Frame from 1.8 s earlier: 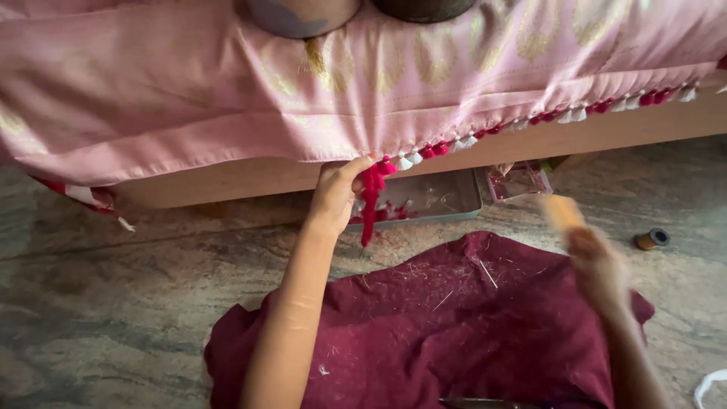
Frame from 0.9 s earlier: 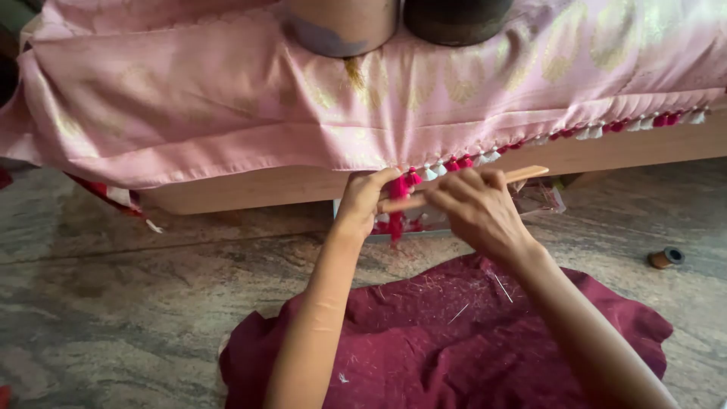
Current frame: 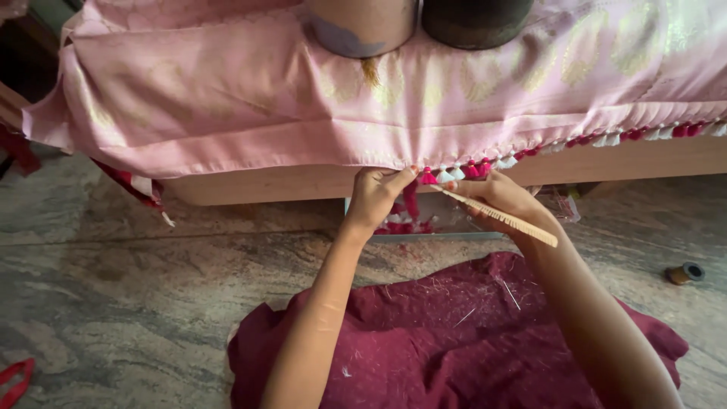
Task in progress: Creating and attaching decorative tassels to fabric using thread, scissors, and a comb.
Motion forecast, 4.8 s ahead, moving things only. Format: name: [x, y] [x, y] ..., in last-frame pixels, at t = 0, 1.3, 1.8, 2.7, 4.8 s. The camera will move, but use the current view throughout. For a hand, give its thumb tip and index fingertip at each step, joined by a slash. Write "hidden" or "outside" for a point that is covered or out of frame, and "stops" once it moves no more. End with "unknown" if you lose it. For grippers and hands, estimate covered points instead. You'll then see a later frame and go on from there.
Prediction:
beige plastic comb: [498, 215] [484, 379] stops
bright pink thread bundle: [411, 201] [404, 219] [398, 202] [394, 201] [392, 198]
left hand: [413, 170]/[418, 178] [401, 179]/[402, 169] [403, 160]/[412, 166] [400, 158]/[403, 163] [397, 157]/[396, 160]
right hand: [453, 181]/[454, 197] [408, 171]/[396, 172] [406, 172]/[393, 174] [396, 95]/[394, 94] [581, 373]/[578, 384]

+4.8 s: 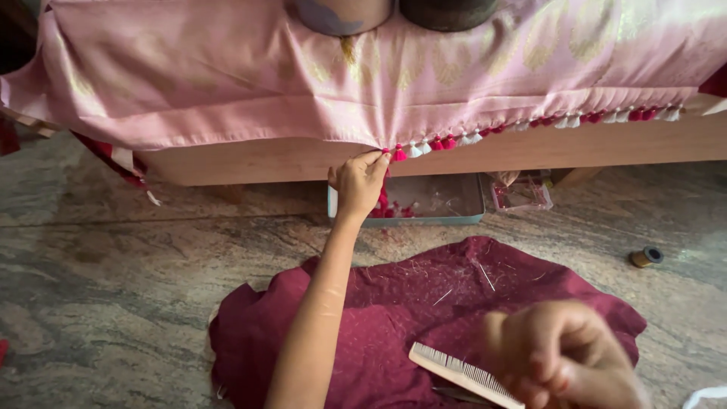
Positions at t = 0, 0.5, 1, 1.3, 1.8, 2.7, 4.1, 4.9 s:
left hand: [389, 155]/[388, 158] [392, 157]/[391, 160] [394, 157]/[394, 157] [396, 155]/[397, 164] [392, 162]/[399, 174] [390, 166]/[388, 164] [393, 171]/[393, 168] [389, 169]/[393, 169]

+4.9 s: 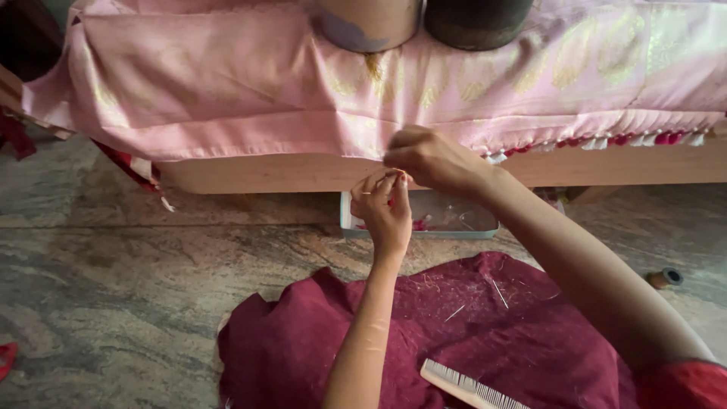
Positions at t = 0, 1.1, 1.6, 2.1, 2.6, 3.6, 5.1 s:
bright pink thread bundle: [393, 201] [404, 195] [411, 206] [406, 207] [410, 206] [412, 208] [415, 201]
left hand: [405, 178]/[409, 178] [417, 175]/[406, 174] [405, 173]/[410, 179] [408, 172]/[408, 174] [412, 178]/[414, 168] [413, 170]/[407, 169] [412, 163]/[408, 162]
right hand: [402, 167]/[393, 161] [422, 184]/[412, 171] [427, 171]/[426, 166] [419, 170]/[415, 169] [420, 167]/[416, 169] [419, 179]/[418, 165] [424, 160]/[423, 154]

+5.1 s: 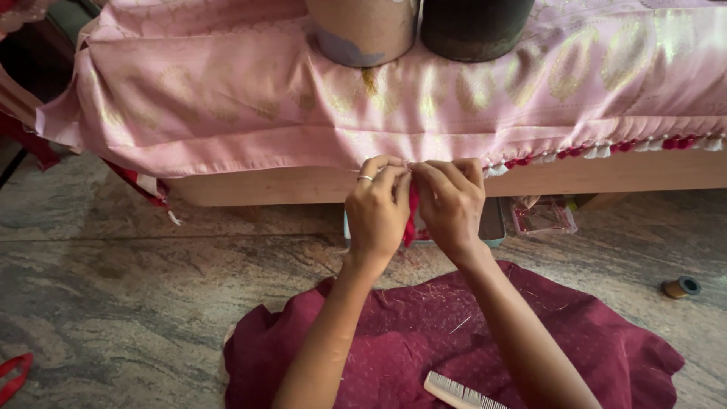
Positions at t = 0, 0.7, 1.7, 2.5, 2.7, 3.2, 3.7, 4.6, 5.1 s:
black-handled scissors: hidden hidden hidden hidden hidden hidden outside outside [520, 400]
bright pink thread bundle: [411, 211] [415, 206] [415, 206] [410, 224] [407, 213] [409, 212] [397, 199] [390, 191] [378, 217]
left hand: [408, 174]/[404, 173] [403, 172]/[400, 173] [409, 166]/[405, 181] [432, 169]/[431, 178] [426, 163]/[425, 187] [410, 169]/[413, 187] [403, 182]/[385, 177] [372, 180]/[374, 179] [367, 185]/[369, 184]
right hand: [420, 171]/[418, 165] [430, 177]/[431, 176] [436, 172]/[438, 170] [442, 176]/[439, 167] [441, 171]/[440, 172] [431, 174]/[430, 175] [438, 288]/[441, 282] outside outside

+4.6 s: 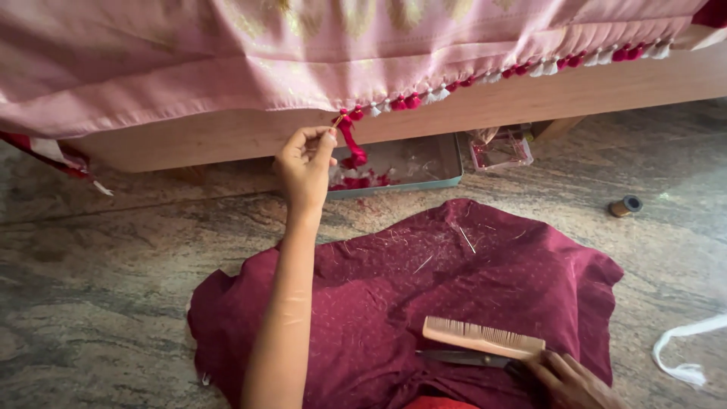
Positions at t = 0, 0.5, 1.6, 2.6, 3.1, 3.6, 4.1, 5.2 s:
black-handled scissors: [500, 361] [494, 334] [425, 202] [454, 207] [467, 203] [478, 170] [455, 151] [450, 153]
bright pink thread bundle: [351, 142] [340, 171] [349, 172] [354, 166] [357, 169] [359, 183] [359, 183] [360, 176]
left hand: [330, 132]/[331, 130] [324, 137]/[327, 136] [333, 145]/[334, 144] [347, 128]/[347, 123] [358, 127]/[367, 134] [364, 142]/[373, 146] stops
right hand: [551, 388]/[526, 357] [524, 367]/[517, 343] [451, 240]/[465, 248] [481, 247]/[488, 252] [497, 245]/[500, 223] [510, 219]/[530, 195] [487, 194]/[514, 170] [478, 197]/[488, 171]

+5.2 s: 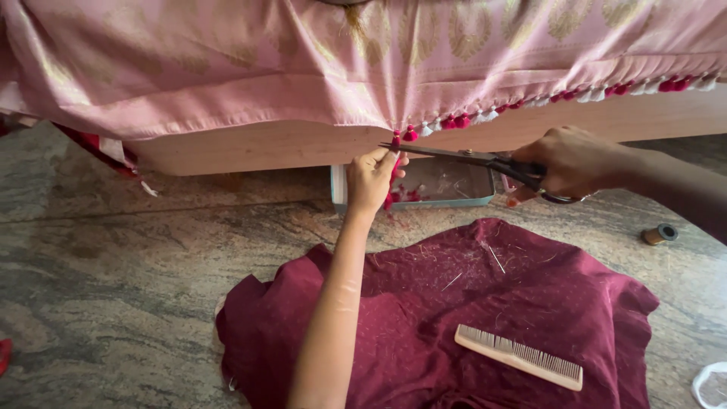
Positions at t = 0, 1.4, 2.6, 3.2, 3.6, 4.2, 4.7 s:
bright pink thread bundle: [392, 180] [413, 214] [372, 330] stops
left hand: [395, 150]/[404, 155] [402, 183]/[415, 184] [371, 128]/[376, 120] [390, 126]/[395, 128] [396, 130]/[398, 133] [376, 116]/[407, 118] [382, 113]/[403, 124]
right hand: [508, 205]/[519, 181] [421, 252]/[420, 236] [339, 395]/[335, 395] [425, 151]/[420, 145] [424, 144]/[424, 140] [438, 151]/[442, 148] [465, 123]/[465, 123]

